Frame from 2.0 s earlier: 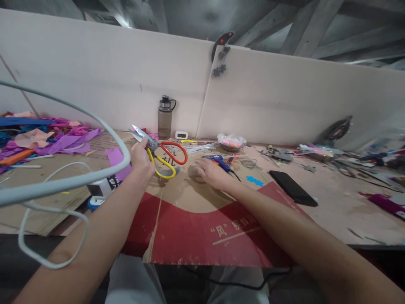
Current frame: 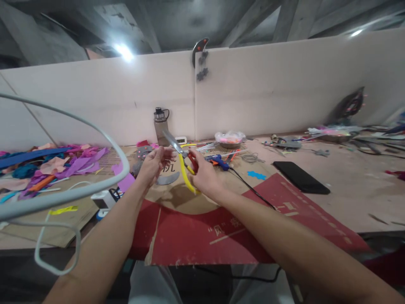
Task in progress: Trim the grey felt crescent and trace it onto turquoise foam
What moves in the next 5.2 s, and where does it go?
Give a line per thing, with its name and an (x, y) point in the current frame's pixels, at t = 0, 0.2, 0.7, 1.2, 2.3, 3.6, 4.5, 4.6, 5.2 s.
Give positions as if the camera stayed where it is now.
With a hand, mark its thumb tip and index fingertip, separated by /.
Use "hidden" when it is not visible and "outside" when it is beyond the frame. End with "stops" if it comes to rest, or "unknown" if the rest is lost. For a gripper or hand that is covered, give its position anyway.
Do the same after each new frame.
scissors with red and yellow handles: (182, 158) (188, 157) (202, 153) (194, 163) (210, 152) (194, 159) stops
grey felt crescent: (168, 179) (172, 177) (172, 174) (180, 171) (183, 160) (176, 159) (177, 162) (177, 160) (171, 159)
left hand: (165, 147)/(170, 153) (176, 176)/(175, 169) (179, 170)/(175, 170) (186, 165)/(184, 168) (185, 164)/(180, 166) (179, 159)/(178, 155) (179, 160)/(176, 156) (179, 160)/(176, 156) (174, 158)/(172, 155)

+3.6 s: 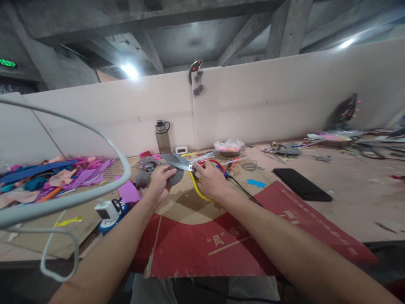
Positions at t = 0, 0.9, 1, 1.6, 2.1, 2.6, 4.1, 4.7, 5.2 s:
grey felt crescent: (175, 169) (176, 172) (177, 170) (171, 169) (171, 170) (169, 166) (167, 165) (167, 166) (170, 167)
left hand: (178, 170)/(178, 165) (178, 170)/(176, 166) (178, 170)/(176, 166) (173, 168)/(172, 165) (173, 169)/(170, 165) (172, 167)/(170, 164) (167, 171)/(164, 168) (169, 171)/(167, 166) (172, 171)/(169, 165)

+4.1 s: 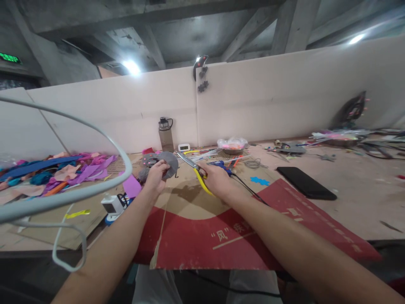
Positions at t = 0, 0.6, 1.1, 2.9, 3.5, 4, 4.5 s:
scissors with red and yellow handles: (197, 169) (195, 170) (199, 166) (203, 160) (195, 169) stops
grey felt crescent: (171, 161) (171, 162) (174, 163) (184, 162) (170, 155) (173, 154) (174, 157)
left hand: (171, 167)/(167, 164) (173, 167)/(170, 162) (176, 167)/(172, 161) (186, 168)/(182, 169) (174, 162)/(172, 162) stops
right hand: (202, 173)/(197, 167) (202, 175)/(195, 168) (196, 171)/(197, 164) (197, 166)/(199, 159) (200, 177)/(195, 166) stops

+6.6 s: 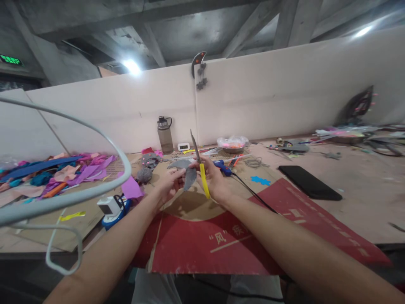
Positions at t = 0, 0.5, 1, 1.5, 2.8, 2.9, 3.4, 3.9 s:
scissors with red and yellow handles: (201, 164) (191, 171) (192, 171) (192, 173) (192, 173) stops
grey felt crescent: (189, 175) (166, 159) (163, 160) (167, 160) (163, 161) (163, 160) (162, 161) (171, 165)
left hand: (187, 169)/(184, 173) (170, 162)/(168, 161) (168, 161)/(165, 160) (170, 162)/(166, 161) (164, 163)/(162, 163) (164, 163)/(162, 162) (162, 162)/(159, 162) (173, 165)/(168, 163)
right hand: (195, 177)/(194, 158) (197, 179)/(193, 169) (201, 178)/(194, 171) (199, 179)/(195, 175) (200, 179)/(194, 173) (199, 179)/(195, 174) (199, 178)/(195, 170) (199, 177)/(195, 168)

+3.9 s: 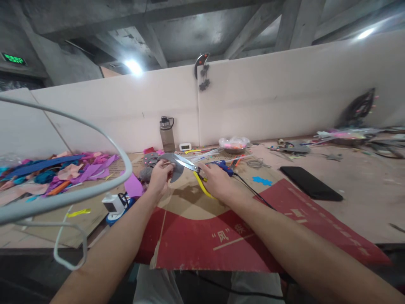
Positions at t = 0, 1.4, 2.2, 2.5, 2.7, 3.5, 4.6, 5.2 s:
grey felt crescent: (175, 164) (180, 177) (180, 184) (180, 184) (180, 184) (180, 178) (182, 178) (183, 178)
left hand: (177, 164)/(171, 163) (180, 166)/(180, 168) (185, 178)/(185, 172) (186, 174)/(185, 174) (186, 175)/(185, 174) (181, 169)/(183, 169) (184, 170)/(187, 170) (185, 171)/(184, 175)

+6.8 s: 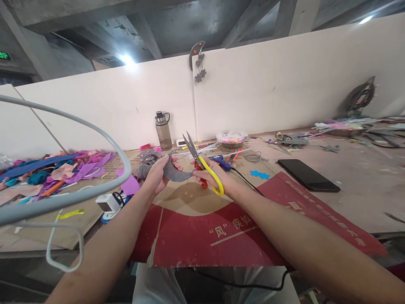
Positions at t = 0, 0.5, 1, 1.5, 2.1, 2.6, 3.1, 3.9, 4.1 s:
grey felt crescent: (174, 173) (179, 169) (164, 160) stops
left hand: (169, 155)/(176, 157) (179, 166)/(181, 160) (173, 161)/(171, 158) stops
right hand: (193, 173)/(192, 164) (196, 167)/(199, 159) (201, 172)/(196, 160) (201, 173)/(197, 162) (198, 172)/(196, 164) (201, 173)/(196, 165) (198, 174)/(195, 160) stops

